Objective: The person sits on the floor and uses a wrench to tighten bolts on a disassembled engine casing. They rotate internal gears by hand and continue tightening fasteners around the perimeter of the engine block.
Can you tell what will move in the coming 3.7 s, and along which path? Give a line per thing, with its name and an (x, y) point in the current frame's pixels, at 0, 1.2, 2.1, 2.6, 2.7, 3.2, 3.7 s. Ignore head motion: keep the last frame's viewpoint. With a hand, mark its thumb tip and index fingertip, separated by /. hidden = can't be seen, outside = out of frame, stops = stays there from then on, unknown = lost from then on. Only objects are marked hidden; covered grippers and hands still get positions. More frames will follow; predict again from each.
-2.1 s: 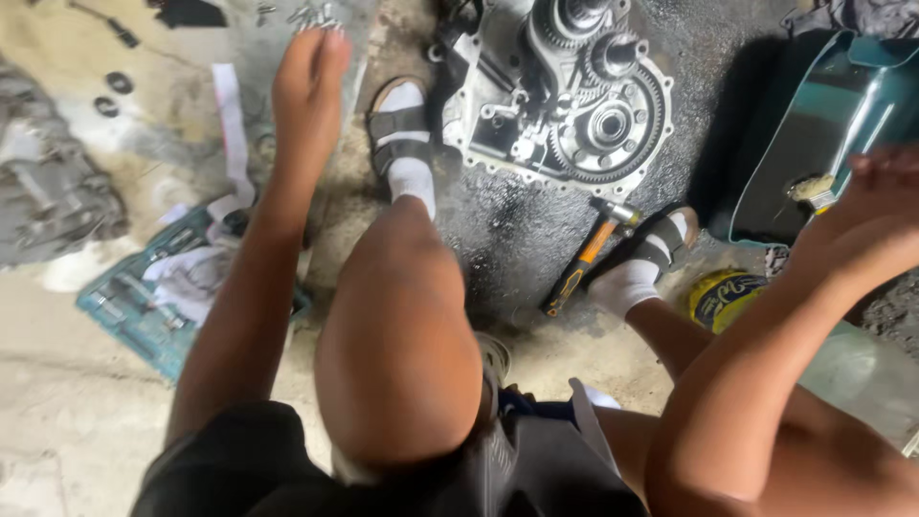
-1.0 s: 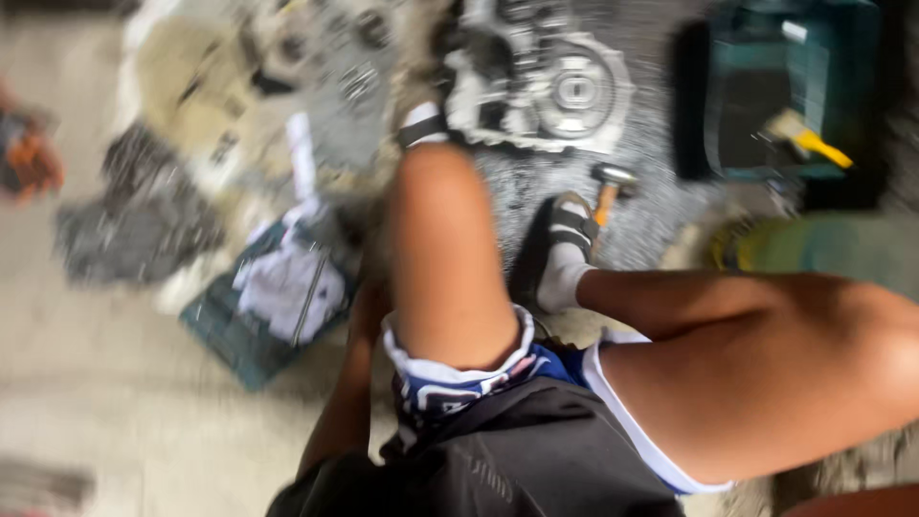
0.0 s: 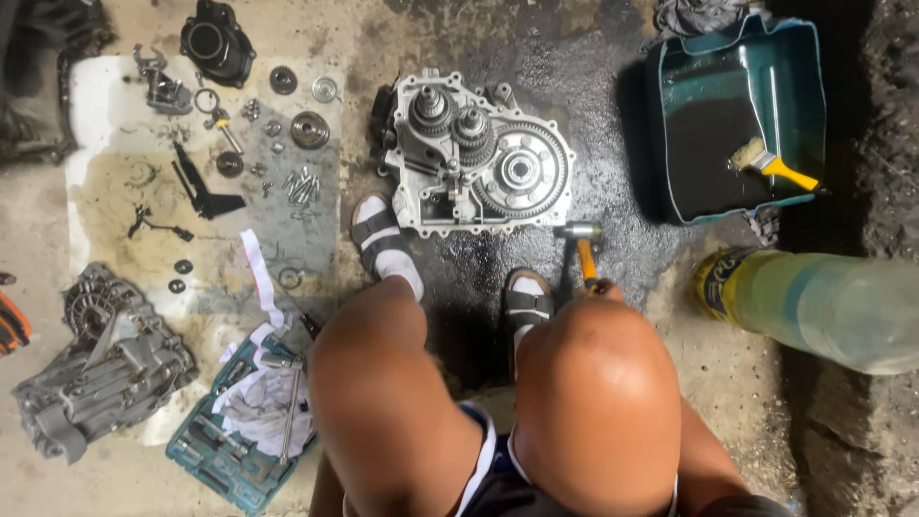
hammer with orange and black handle: (587, 263) (655, 189) (348, 404) (369, 397) (373, 395) (394, 389) hidden
left hand: (356, 387)/(356, 392) (311, 396)/(319, 396) (353, 441)/(359, 458) (386, 421)/(380, 442) (392, 373)/(383, 389) (340, 258)/(335, 254) (353, 225)/(350, 206)
right hand: (579, 298)/(592, 287) (653, 233)/(638, 258) (697, 312)/(672, 291) (700, 278)/(694, 275) (655, 284)/(654, 281) (587, 272)/(615, 263) (642, 217)/(645, 214)

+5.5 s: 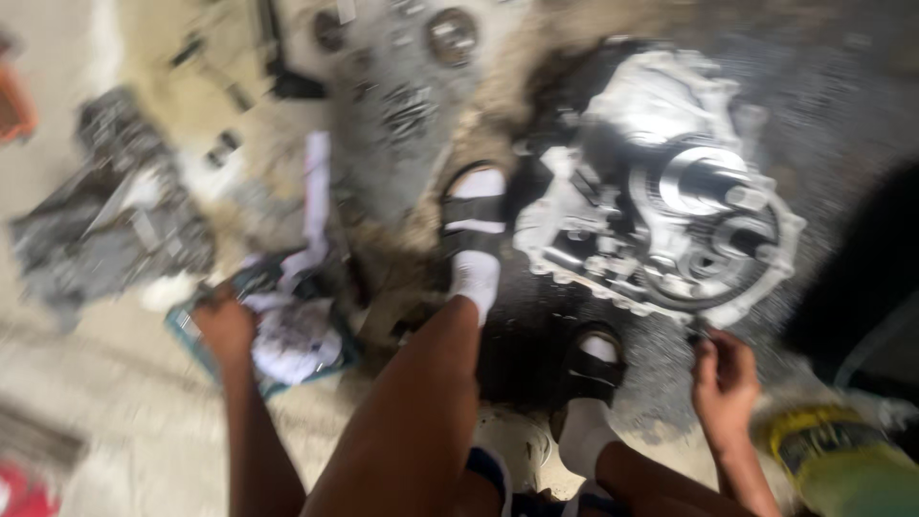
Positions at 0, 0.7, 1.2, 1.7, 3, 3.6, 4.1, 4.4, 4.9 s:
long chrome socket wrench: hidden outside (720, 363) (807, 264) (812, 288) (828, 227) (830, 257) (759, 308) (656, 382)
left hand: (220, 277)/(225, 287) outside (809, 190)/(767, 183) (824, 186)/(796, 165) (828, 185)/(800, 165) stops
right hand: (705, 345)/(712, 333) outside (674, 313)/(700, 307) (672, 302)/(693, 275) (673, 313)/(690, 281) (706, 306)/(684, 262) (694, 302)/(692, 269) (671, 296)/(692, 288) (742, 277)/(706, 285)

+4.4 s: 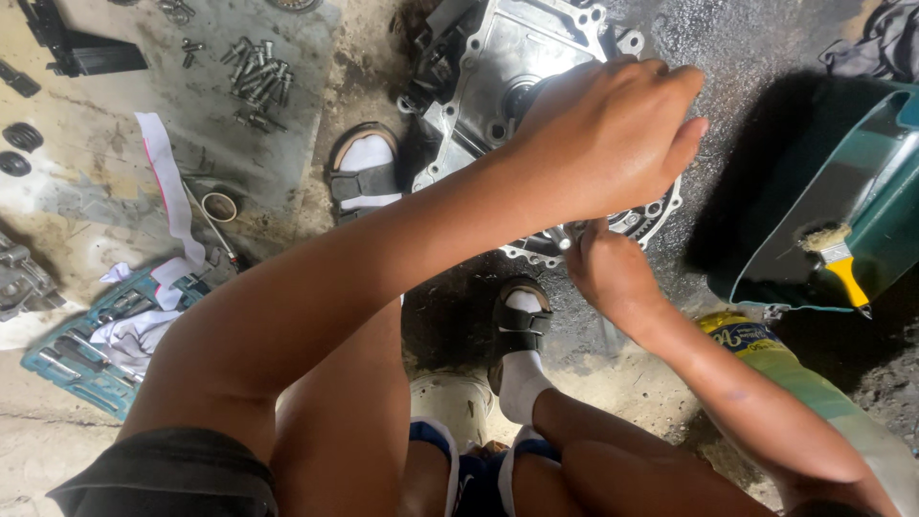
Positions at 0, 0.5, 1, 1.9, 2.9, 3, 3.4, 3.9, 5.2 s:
long chrome socket wrench: (654, 244) (572, 328) (693, 236) (529, 303) (698, 199) (684, 209) (700, 197) hidden (754, 178)
left hand: (696, 119)/(666, 104) (696, 117)/(668, 102) (699, 118)/(673, 93) (699, 116)/(671, 104) (707, 114)/(678, 100) (704, 115)/(677, 100) (710, 108)/(681, 100) (701, 112)/(673, 103) (679, 129)/(651, 120)
right hand: (576, 244)/(594, 232) (635, 218)/(606, 228) (577, 245)/(589, 218) (555, 229)/(554, 225) (598, 237)/(594, 221) (594, 246)/(597, 223) (599, 238)/(588, 219) (579, 233)/(587, 229) (657, 200)/(658, 157)

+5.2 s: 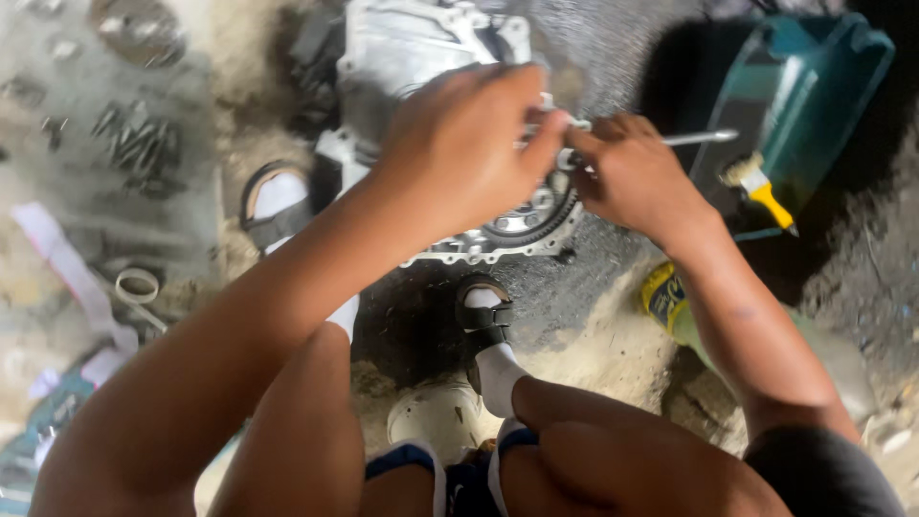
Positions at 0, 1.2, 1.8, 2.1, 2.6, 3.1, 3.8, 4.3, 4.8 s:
long chrome socket wrench: (656, 141) (504, 263) (638, 133) (577, 107) (513, 198) (646, 154) (566, 111) (513, 253) (643, 151)
left hand: (558, 119)/(533, 113) (541, 127)/(516, 124) (541, 127)/(516, 124) (533, 129)/(511, 126) stops
right hand: (574, 180)/(565, 138) (503, 199)/(540, 174) (562, 178)/(542, 149) (555, 152)/(531, 136) (498, 205)/(515, 194) (559, 175)/(550, 145) (564, 161)/(529, 145) (507, 190)/(504, 212) (558, 186)/(549, 156)

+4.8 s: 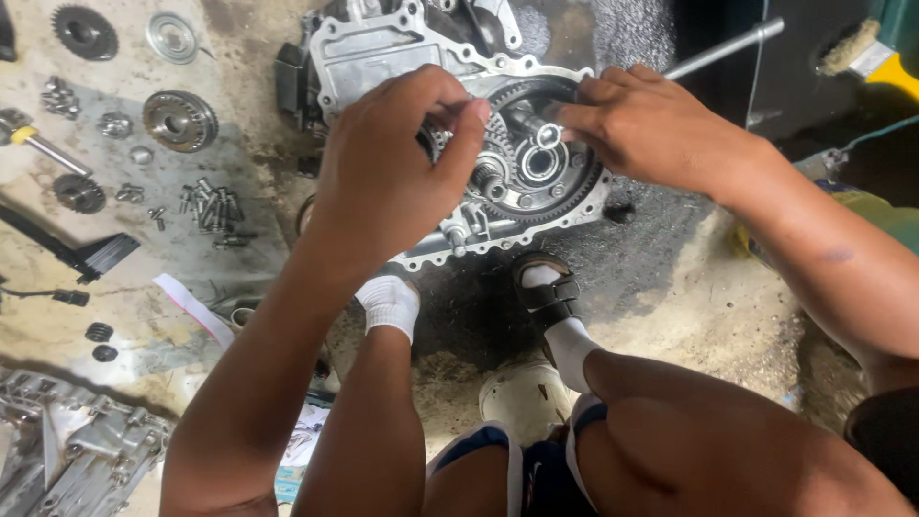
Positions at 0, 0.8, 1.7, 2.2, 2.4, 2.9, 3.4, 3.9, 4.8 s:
long chrome socket wrench: (665, 78) (605, 190) (663, 8) (566, 179) (535, 235) (648, 71) (586, 63) (562, 228) (627, 28)
left hand: (482, 112)/(461, 114) (535, 66)/(522, 70) (525, 64)/(507, 75) (515, 80)/(498, 73) (494, 96)/(474, 98) (477, 109)/(456, 109) (468, 115)/(452, 121) (475, 109)/(454, 113) (504, 94)/(479, 94)
right hand: (572, 146)/(556, 116) (581, 144)/(575, 128) (604, 94)/(585, 79) (578, 157)/(575, 148) (539, 168)/(539, 188) (569, 139)/(534, 106) (568, 126)/(523, 108) (529, 170)/(539, 168) (602, 122)/(560, 102)

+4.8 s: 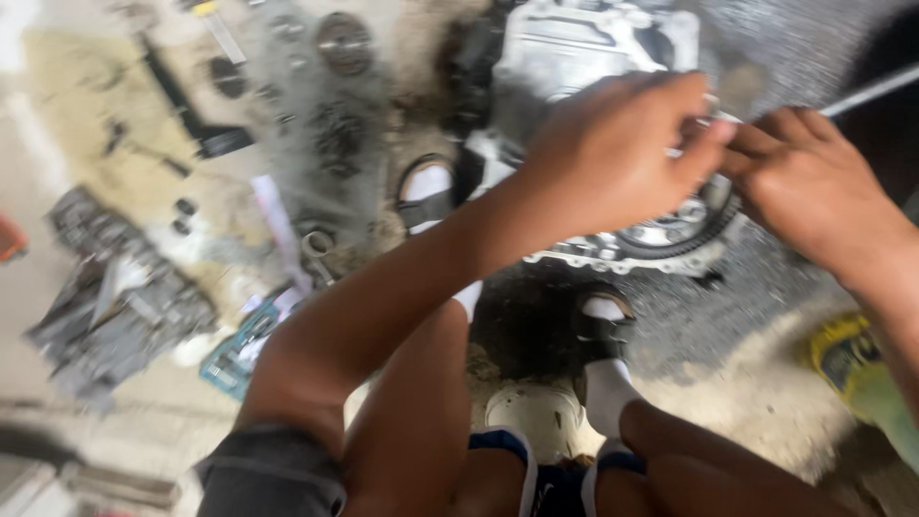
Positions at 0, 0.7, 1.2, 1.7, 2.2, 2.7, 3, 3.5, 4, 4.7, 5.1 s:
long chrome socket wrench: (830, 111) (672, 271) (842, 121) (782, 124) (702, 179) (788, 127) (750, 113) (683, 204) (779, 138) (705, 248) (836, 158)
left hand: (722, 133)/(687, 124) (723, 125)/(699, 105) (695, 140)/(669, 131) (679, 140)/(652, 139) (678, 141)/(656, 136) (682, 142)/(658, 138) (681, 142)/(653, 140) (683, 145)/(655, 141) (683, 146)/(657, 142) (682, 148)/(654, 143) (687, 150)/(662, 145)
right hand: (758, 190)/(722, 157) (690, 199)/(701, 145) (736, 179)/(694, 156) (706, 182)/(686, 157) (678, 202)/(702, 198) (714, 177)/(679, 147) (693, 182)/(679, 155) (665, 223)/(679, 212) (706, 185)/(677, 156) (684, 226)/(693, 217) (738, 196)/(708, 157)

